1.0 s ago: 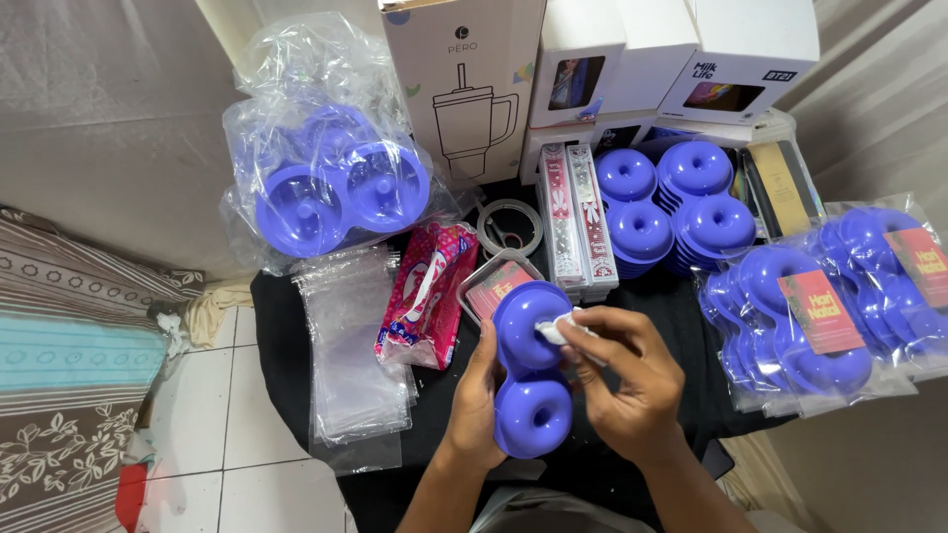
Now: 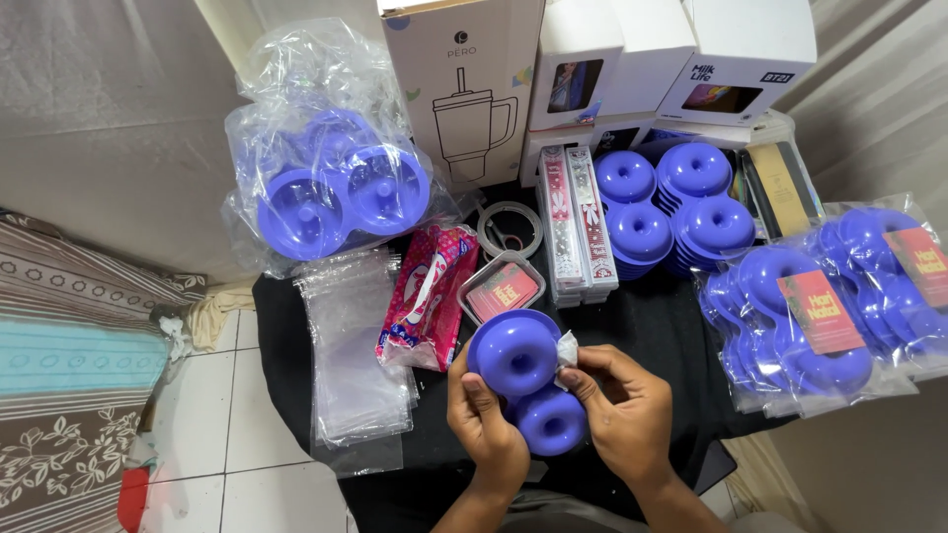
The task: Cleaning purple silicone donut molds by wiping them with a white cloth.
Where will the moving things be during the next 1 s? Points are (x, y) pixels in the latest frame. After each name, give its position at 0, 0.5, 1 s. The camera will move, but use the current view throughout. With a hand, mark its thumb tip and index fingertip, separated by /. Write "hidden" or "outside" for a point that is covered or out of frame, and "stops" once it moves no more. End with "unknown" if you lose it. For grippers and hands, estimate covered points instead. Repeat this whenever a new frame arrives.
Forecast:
purple silicone double donut mold: (532, 383) (544, 401) (512, 449)
small white cloth: (567, 349) (587, 335) (556, 375)
left hand: (466, 379)/(481, 342) (509, 372)/(535, 336) (540, 390)/(536, 413)
right hand: (562, 370)/(564, 361) (591, 343)/(588, 337) (562, 379)/(560, 382)

